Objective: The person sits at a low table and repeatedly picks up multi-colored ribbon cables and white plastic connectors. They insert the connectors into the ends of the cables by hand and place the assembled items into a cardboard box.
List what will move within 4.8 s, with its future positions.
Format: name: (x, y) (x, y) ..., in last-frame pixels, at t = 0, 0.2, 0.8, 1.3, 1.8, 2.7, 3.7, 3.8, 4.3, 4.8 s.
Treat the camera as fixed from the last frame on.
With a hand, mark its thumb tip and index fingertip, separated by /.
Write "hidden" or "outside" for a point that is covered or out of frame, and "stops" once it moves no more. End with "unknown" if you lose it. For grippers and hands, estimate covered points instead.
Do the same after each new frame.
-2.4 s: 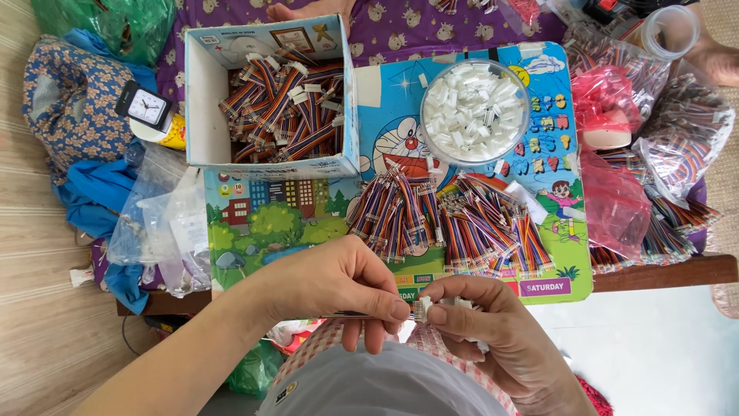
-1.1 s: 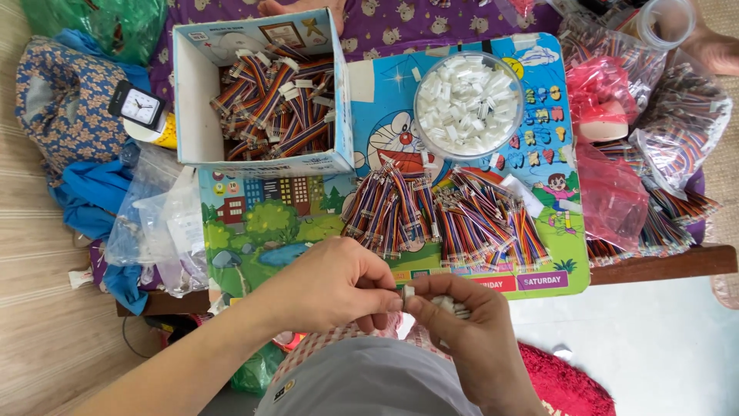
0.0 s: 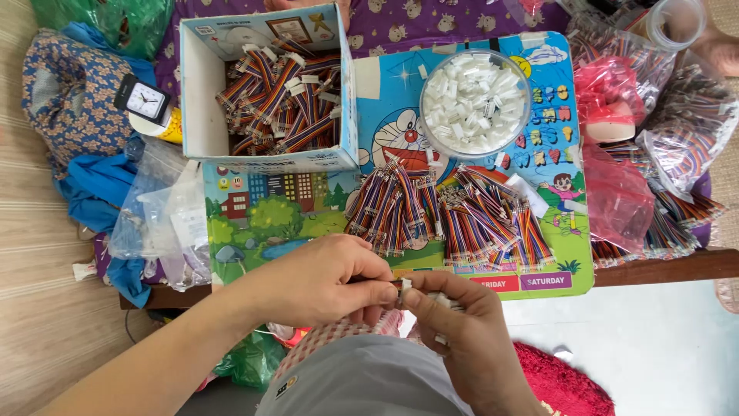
multi-colored ribbon cable: hidden hidden hidden hidden hidden (397, 239) (397, 282) (404, 302) (389, 315) (382, 267)
handful of white plastic connectors: (445, 306) (445, 310) (489, 301) (472, 291) (455, 276) (439, 297) (469, 302) (463, 300) (461, 308) (458, 292)
left hand: (397, 293)/(372, 322) (395, 281)/(375, 293) (315, 119)/(305, 74) (403, 193)/(409, 196) (407, 202)/(406, 211) (392, 239)/(417, 234) (420, 275)/(439, 277) (428, 293)/(445, 299) (419, 303)/(428, 321) (415, 268)/(420, 285)
right hand: (406, 295)/(404, 290) (411, 292)/(406, 281) (496, 251)/(470, 269) (459, 252)/(444, 250) (435, 235)/(430, 237) (419, 264)/(409, 273) (443, 262)/(419, 259) (428, 256)/(435, 299) (426, 260)/(403, 267) (466, 257)/(411, 234)

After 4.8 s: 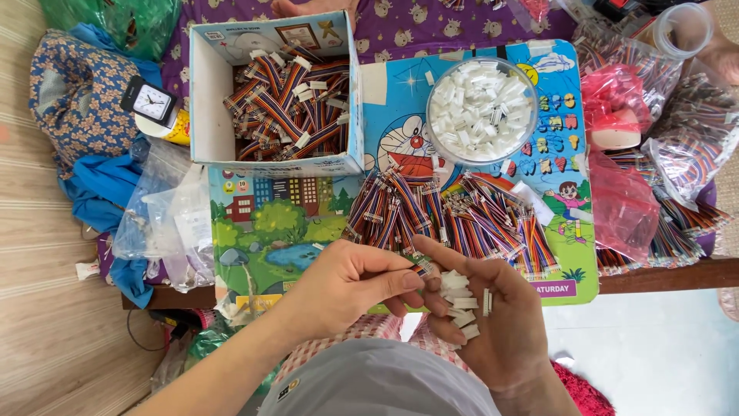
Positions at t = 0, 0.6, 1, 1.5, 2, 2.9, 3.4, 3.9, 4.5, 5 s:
multi-colored ribbon cable: (387, 277) (379, 304) (371, 321) (371, 316) (371, 313) (372, 312) (375, 299) (381, 289) stops
handful of white plastic connectors: (462, 303) (454, 329) (471, 323) (472, 317) (474, 313) (468, 314) (461, 312) (465, 310) (458, 311) (458, 308)
white plastic connector: hidden (417, 287) (427, 309) (426, 310) (426, 310) (422, 313) (420, 298) (425, 294) (419, 295) (418, 289)
left hand: (420, 279)/(424, 296) (412, 307)/(417, 321) (406, 324)/(399, 341) (409, 322)/(397, 339) (407, 321)/(395, 335) (407, 321)/(393, 335) (410, 312)/(390, 334) (415, 298)/(401, 322) (399, 295)/(381, 320) (404, 290)/(378, 303)
right hand: (471, 268)/(416, 243) (426, 289)/(420, 292) (434, 318)/(425, 301) (434, 318)/(426, 299) (432, 317)/(425, 299) (429, 319)/(423, 305) (418, 306)/(420, 296) (426, 297)/(422, 288) (417, 301)/(415, 293) (418, 296)/(417, 288)

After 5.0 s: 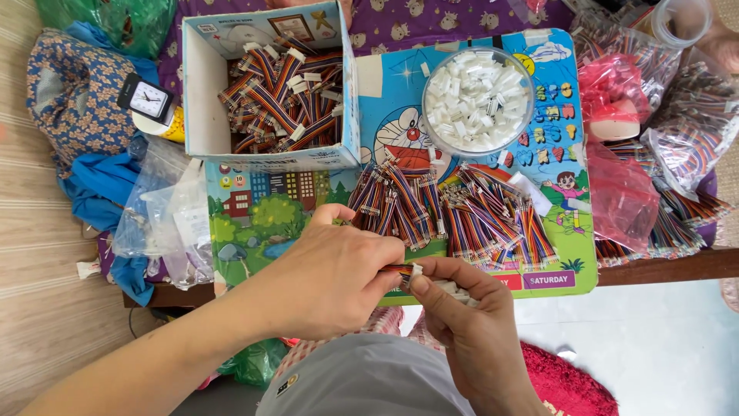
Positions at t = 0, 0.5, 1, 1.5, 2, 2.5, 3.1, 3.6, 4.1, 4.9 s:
multi-colored ribbon cable: (379, 272) (377, 284) (318, 183) (293, 125) stops
multi-colored ribbon cable: hidden hidden hidden hidden (392, 232) (384, 252) (394, 276) (393, 297) (381, 310) (380, 307)
handful of white plastic connectors: (455, 292) (450, 298) (464, 302) (455, 301) (425, 301) (441, 298) (466, 293) (477, 310) (484, 316) (478, 306)
white plastic connector: (415, 274) (411, 283) (355, 176) (322, 103) stops
white plastic connector: hidden hidden hidden hidden hidden hidden hidden (434, 286) (436, 304) (432, 304)
left hand: (400, 274)/(374, 288) (397, 287)/(372, 297) (341, 189)/(345, 191) (367, 242)/(378, 236) (393, 265)/(388, 224) (393, 228)/(414, 235) (434, 275)/(434, 293) (427, 297)/(422, 320) (419, 315)/(401, 333) (420, 316)/(398, 333)
right hand: (415, 281)/(414, 274) (413, 288)/(411, 283) (432, 278)/(429, 263) (435, 268)/(421, 265) (399, 270)/(396, 279) (412, 289)/(403, 285) (464, 236)/(425, 250) (440, 294)/(430, 277) (442, 311)/(431, 300) (441, 305)/(430, 296)

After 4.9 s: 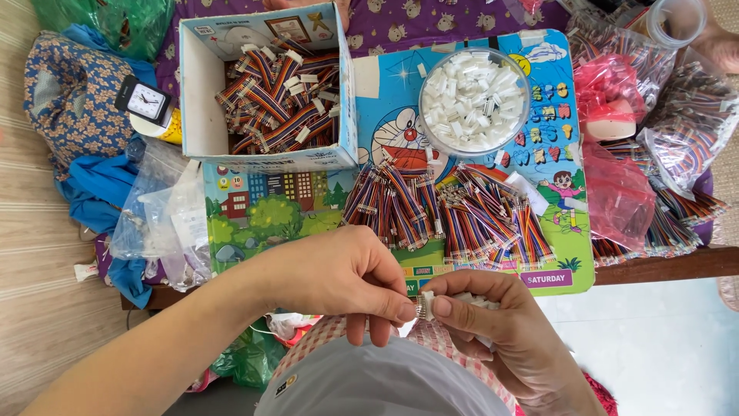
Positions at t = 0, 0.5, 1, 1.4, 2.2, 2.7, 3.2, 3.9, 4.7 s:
multi-colored ribbon cable: (375, 309) (375, 293) (378, 281) (376, 283) (266, 100) hidden hidden hidden hidden
multi-colored ribbon cable: hidden hidden hidden hidden hidden (376, 218) (396, 222) (393, 237) (392, 310)
handful of white plastic connectors: (473, 306) (464, 304) (461, 301) (460, 302) (477, 295) (451, 289) (437, 291) hidden hidden
white plastic connector: (427, 305) (419, 292) (418, 284) (416, 286) (300, 93) hidden hidden hidden hidden
left hand: (414, 316)/(392, 334) (407, 307)/(386, 325) (402, 290)/(383, 319) (401, 293)/(382, 323) (290, 100)/(292, 101) (369, 190)/(371, 202) (383, 200)/(386, 199) (396, 214)/(417, 216) (425, 288)/(434, 302)
right hand: (436, 306)/(426, 297) (417, 303)/(418, 286) (418, 292)/(419, 282) (414, 299)/(415, 286) (466, 247)/(449, 251) (432, 251)/(413, 246) (412, 252)/(402, 266) (395, 274)/(390, 298) (423, 260)/(413, 249)

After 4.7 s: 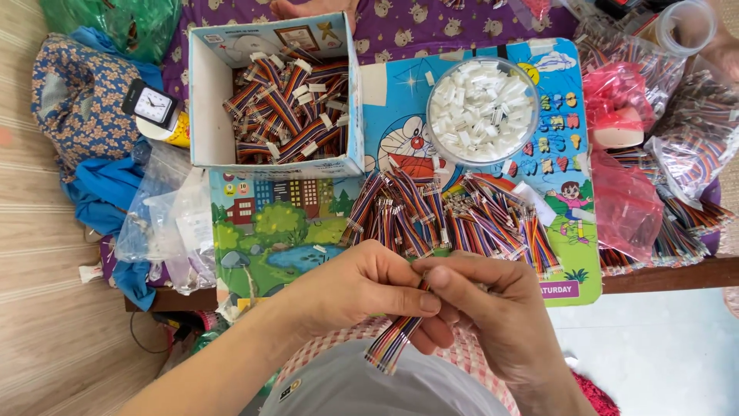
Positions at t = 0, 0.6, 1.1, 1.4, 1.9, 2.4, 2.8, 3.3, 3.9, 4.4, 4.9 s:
multi-colored ribbon cable: (402, 328) (386, 285) (399, 311) (393, 313) (384, 308) (378, 311) (377, 310) (376, 305) (379, 301) (386, 292) (387, 298)
handful of white plastic connectors: hidden (475, 303) (465, 335) (471, 314) (480, 327) (474, 323) (472, 322) (471, 311) (469, 312) (468, 310) (473, 314)
white plastic connector: hidden hidden (425, 288) (429, 302) (432, 306) (430, 309) (428, 308) (429, 307) (426, 304) (426, 296) (428, 302)
left hand: (437, 309)/(445, 322) (423, 281)/(419, 307) (427, 318)/(420, 339) (424, 324)/(422, 338) (418, 320)/(401, 335) (413, 317)/(399, 335) (414, 314)/(397, 334) (413, 317)/(394, 331) (411, 309)/(397, 326) (411, 311)/(411, 321) (426, 304)/(400, 328)
right hand: (432, 277)/(422, 265) (461, 269)/(444, 248) (436, 292)/(405, 269) (437, 311)/(423, 292) (442, 313)/(425, 289) (437, 317)/(426, 299) (436, 313)/(426, 295) (437, 311)/(427, 290) (429, 312)/(425, 295) (428, 304)/(425, 288) (431, 310)/(425, 292)

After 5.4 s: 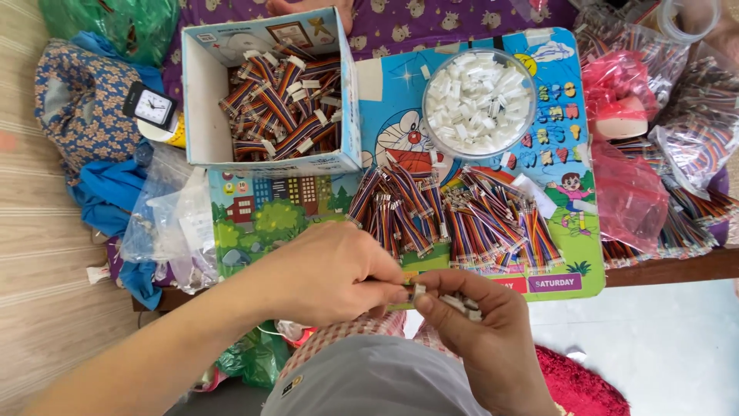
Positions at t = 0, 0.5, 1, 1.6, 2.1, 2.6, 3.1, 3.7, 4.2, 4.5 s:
multi-colored ribbon cable: (376, 287) (371, 271) (395, 289) hidden hidden hidden hidden hidden hidden hidden
multi-colored ribbon cable: hidden hidden hidden hidden (432, 212) (412, 236) (399, 309) (393, 267) (396, 294) (395, 295)
handful of white plastic connectors: (462, 305) (452, 297) (465, 313) (462, 293) (461, 279) (460, 283) (465, 286) (470, 291) (464, 321) (474, 328)
white plastic connector: (418, 292) (407, 276) (436, 272) hidden hidden hidden hidden hidden hidden hidden
left hand: (401, 291)/(362, 305) (391, 277)/(368, 301) (411, 282)/(400, 299) (397, 198)/(391, 221) (418, 240)/(435, 231) (422, 225)/(437, 227) (444, 291)/(446, 306) (427, 260)/(427, 282) (428, 297)/(419, 319) (427, 300)/(423, 319)
right hand: (418, 303)/(417, 285) (415, 283)/(408, 268) (442, 268)/(435, 260) (448, 260)/(442, 257) (443, 239)/(437, 251) (417, 277)/(413, 275) (433, 269)/(425, 261) (472, 260)/(435, 235) (433, 277)/(414, 256) (436, 298)/(419, 270)

